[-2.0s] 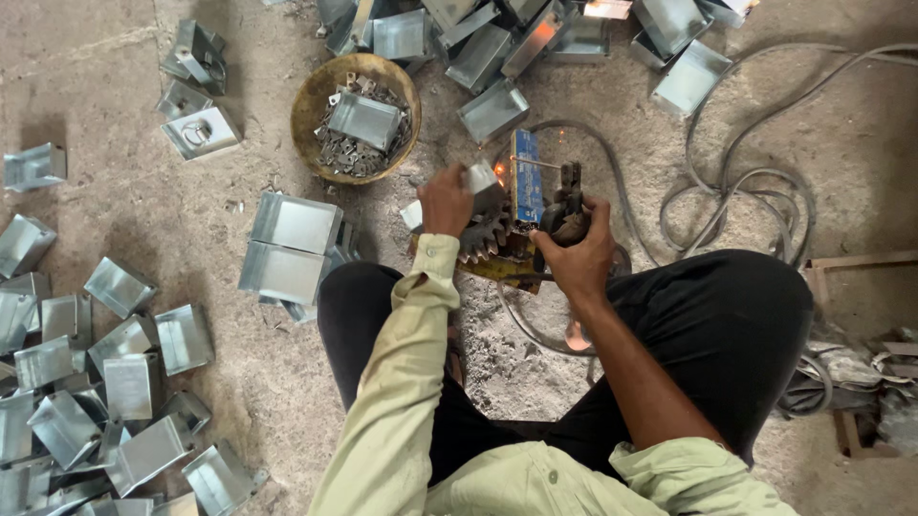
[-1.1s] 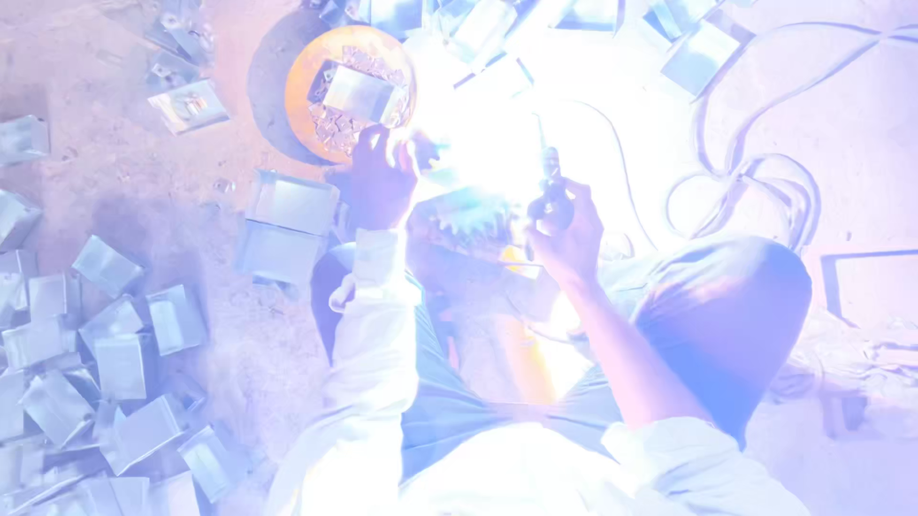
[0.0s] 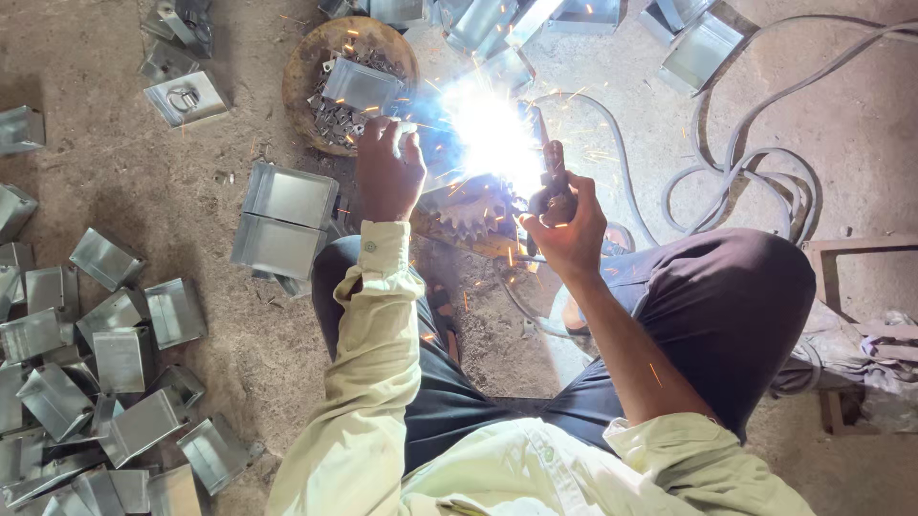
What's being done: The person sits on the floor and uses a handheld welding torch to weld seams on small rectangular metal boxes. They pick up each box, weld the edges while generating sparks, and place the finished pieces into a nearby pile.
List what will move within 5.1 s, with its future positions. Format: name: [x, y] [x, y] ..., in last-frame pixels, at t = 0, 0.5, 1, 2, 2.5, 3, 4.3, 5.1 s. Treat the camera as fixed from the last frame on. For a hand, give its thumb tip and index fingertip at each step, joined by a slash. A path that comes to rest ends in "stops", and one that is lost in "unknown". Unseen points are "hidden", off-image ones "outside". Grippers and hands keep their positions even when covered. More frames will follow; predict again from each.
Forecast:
welding torch (electrode holder): [555, 192] [571, 182] [572, 183] [547, 200] [545, 196] [543, 200] [570, 178] [576, 178]
small rectangular metal box: [459, 181] [459, 181] [460, 157] [450, 146] [452, 147] [453, 147] [446, 148] [2, 240]
left hand: [411, 139]/[408, 128] [390, 124]/[380, 105] [462, 179]/[442, 157] [447, 148]/[452, 150] [449, 148]/[446, 152] [449, 146]/[447, 153] [442, 146]/[438, 141] [111, 252]/[107, 231]
right hand: [528, 216]/[557, 177] [537, 205]/[581, 170] [535, 204]/[582, 176] [516, 225]/[553, 184] [519, 220]/[557, 182] [518, 224]/[548, 186] [530, 199]/[581, 168] [546, 200]/[590, 167]

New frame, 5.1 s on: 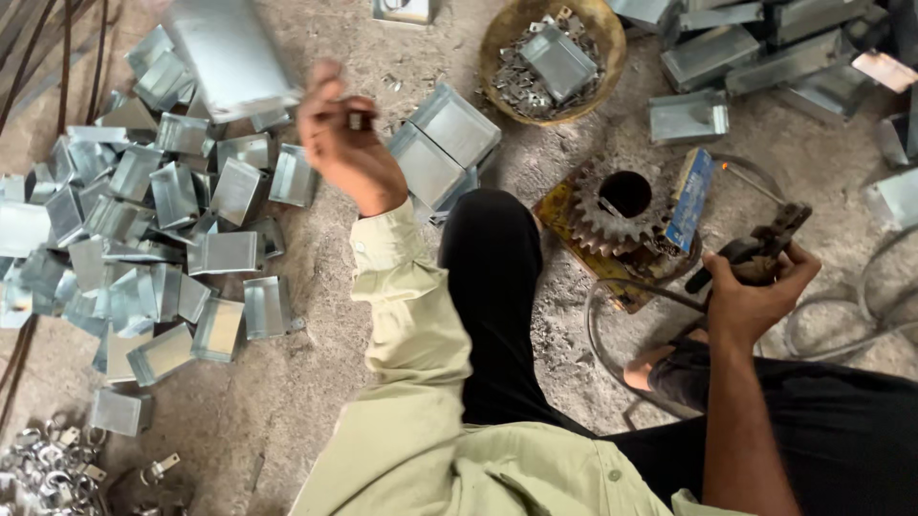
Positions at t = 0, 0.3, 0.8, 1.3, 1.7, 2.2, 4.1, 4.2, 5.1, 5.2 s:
welding torch (electrode holder): [756, 251] [755, 248] [753, 256] [750, 255] [745, 253] [738, 252] [739, 247] stops
small rectangular metal box: [232, 54] [230, 140] stops
small rectangular metal box: [425, 166] [425, 166] [419, 165] [449, 188] [591, 142] [663, 185] hidden [657, 175] [656, 183] [651, 183]
left hand: [335, 107]/[341, 89] [431, 217]/[428, 200] [406, 206]/[411, 210] [417, 179]/[423, 180] [581, 117]/[585, 119] [647, 157]/[658, 161] [563, 159]/[572, 144] [612, 136]/[618, 134] [638, 188]/[643, 147] [636, 193]/[639, 158]
right hand: [709, 256]/[778, 248] [705, 257]/[776, 250] [703, 261]/[774, 252] [701, 261]/[772, 252] [700, 259]/[783, 245] [692, 261]/[765, 243] [699, 254]/[756, 232] [693, 255]/[754, 233] [694, 247]/[769, 233] [694, 247]/[771, 235]

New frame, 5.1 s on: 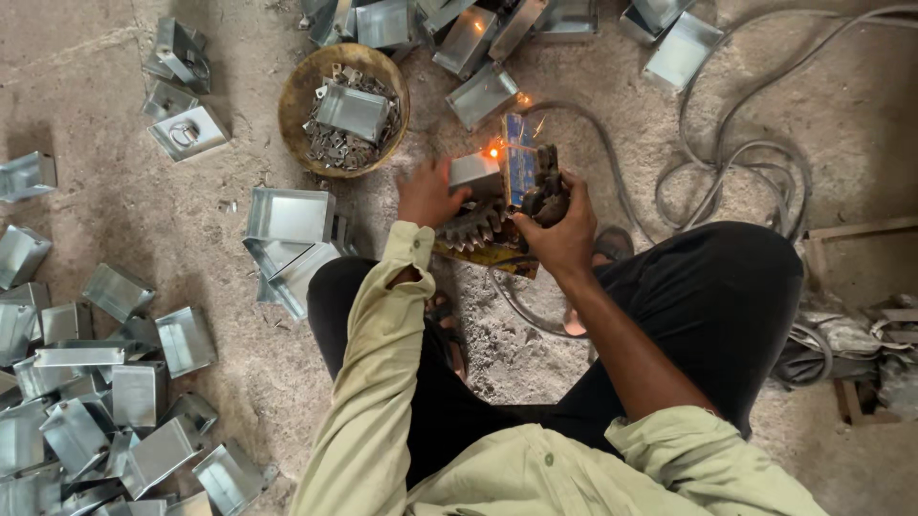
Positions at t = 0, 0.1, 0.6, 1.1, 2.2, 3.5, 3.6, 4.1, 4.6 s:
small rectangular metal box: [466, 176] [464, 178] [435, 162] [442, 159] [443, 155] [464, 181] stops
left hand: [461, 186]/[442, 152] [462, 190]/[446, 162] [438, 162]/[434, 160] [440, 163]/[447, 166] [438, 159]/[446, 161] [455, 168]/[464, 162] [453, 165]/[461, 157] [432, 152]/[435, 142] [433, 156]/[428, 142]
right hand: [517, 214]/[560, 172] [517, 214]/[562, 172] [510, 221]/[552, 179] [507, 227]/[541, 184] [516, 214]/[552, 174] [516, 220]/[554, 183] [516, 222]/[551, 185] [517, 222]/[550, 184] [518, 218]/[543, 180]

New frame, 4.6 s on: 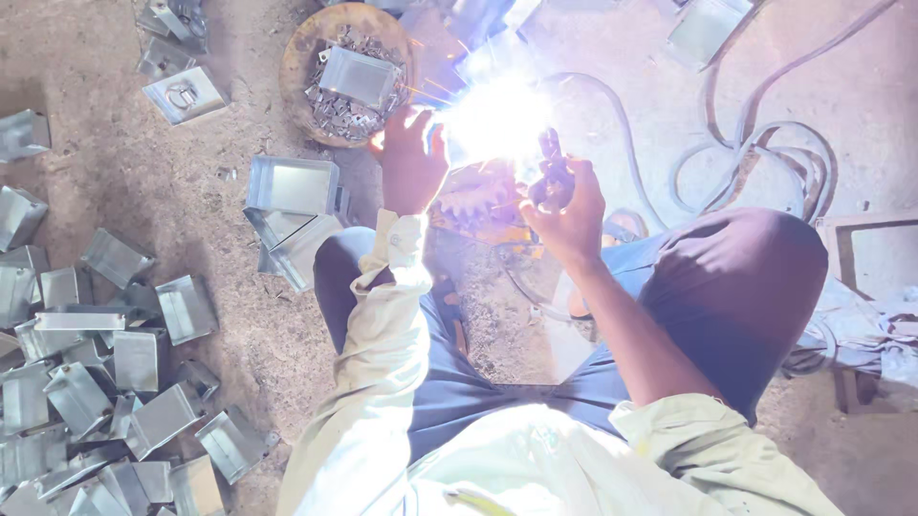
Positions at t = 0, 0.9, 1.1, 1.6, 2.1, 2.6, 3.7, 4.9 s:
small rectangular metal box: [472, 160] [475, 157] [472, 156] [445, 136] [448, 141] [450, 139] [448, 138] [67, 188]
left hand: [440, 133]/[435, 117] [459, 140]/[436, 108] [476, 166]/[458, 135] [442, 136]/[441, 135] [448, 142]/[454, 147] [452, 142]/[454, 147] [457, 141]/[457, 147] [159, 222]/[131, 209]
right hand: [526, 200]/[555, 161] [529, 194]/[575, 158] [529, 196]/[575, 160] [521, 201]/[562, 164] [513, 205]/[552, 159] [516, 204]/[552, 165] [516, 199]/[547, 158] [524, 184]/[567, 151]

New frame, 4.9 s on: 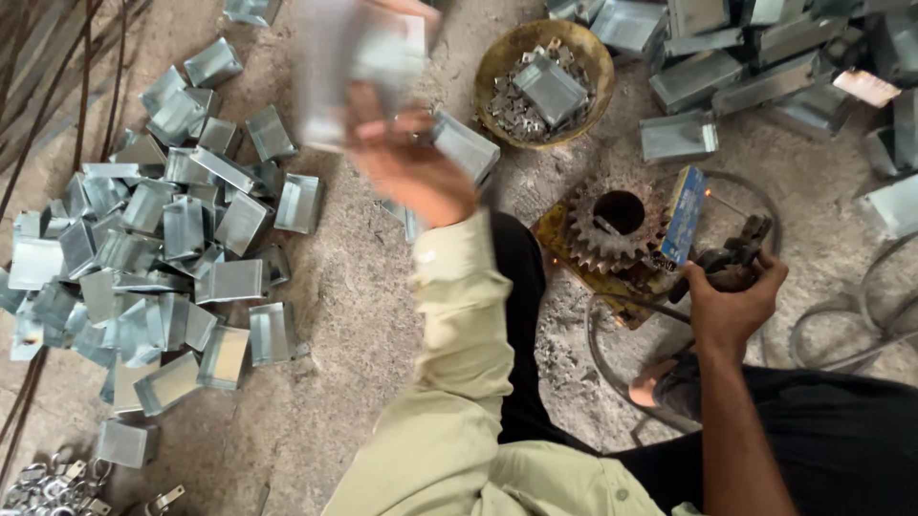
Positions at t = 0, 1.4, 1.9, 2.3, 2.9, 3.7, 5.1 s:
welding torch (electrode holder): [736, 259] [735, 264] [727, 266] [713, 260] [714, 263] [718, 269] [719, 271]
small rectangular metal box: [462, 146] [620, 196] [639, 198] [645, 208] [645, 208] hidden [625, 189]
left hand: [393, 130]/[371, 107] [623, 167]/[644, 151] [647, 186]/[663, 173] [619, 145]/[630, 132] [612, 141]/[623, 127] [614, 138]/[621, 127] [626, 186]/[621, 184]
right hand: [686, 261]/[750, 254] [687, 271]/[754, 262] [683, 273]/[748, 257] [670, 270]/[740, 246] [672, 270]/[735, 252] [679, 268]/[729, 255] [675, 275]/[740, 264]

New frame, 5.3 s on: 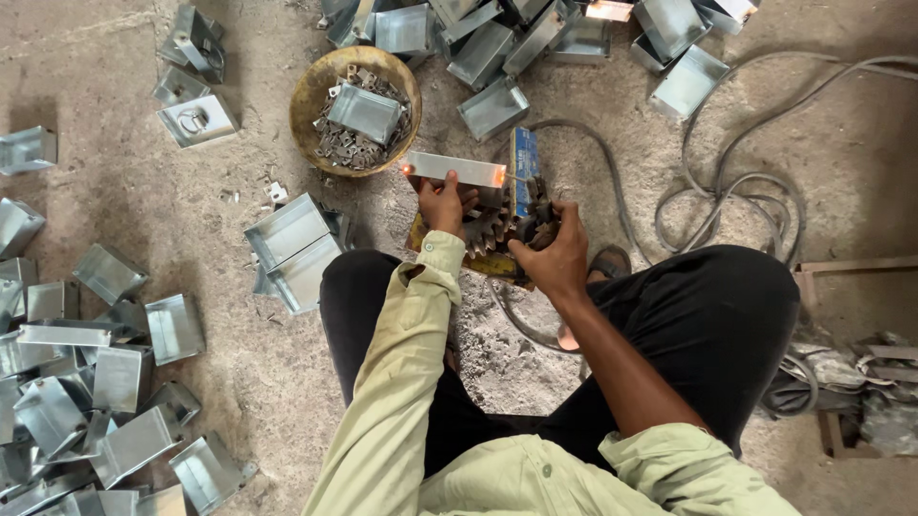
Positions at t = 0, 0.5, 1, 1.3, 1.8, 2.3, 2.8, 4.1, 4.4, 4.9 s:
welding torch (electrode holder): [539, 219] [538, 222] [537, 224] [539, 223] [557, 208] [555, 209] [550, 211] [538, 215] [551, 206] [551, 206]
small rectangular metal box: [456, 175] [455, 176] [457, 177] [451, 171] [454, 174] [446, 189] [470, 195] [456, 207] [456, 207] [444, 141]
left hand: [450, 171]/[450, 178] [452, 173]/[449, 183] [452, 174]/[450, 186] [456, 172]/[452, 186] [440, 170]/[454, 177] [456, 215]/[457, 212] [470, 183]/[469, 177] [398, 162]/[393, 153] [404, 165]/[395, 148] [462, 171]/[443, 167]
right hand: [512, 240]/[548, 208] [514, 244]/[548, 215] [513, 244]/[544, 215] [513, 242]/[542, 214] [527, 226]/[566, 198] [525, 230]/[567, 200] [524, 231]/[561, 201] [516, 235]/[545, 201] [522, 225]/[555, 196] [521, 227]/[562, 194]

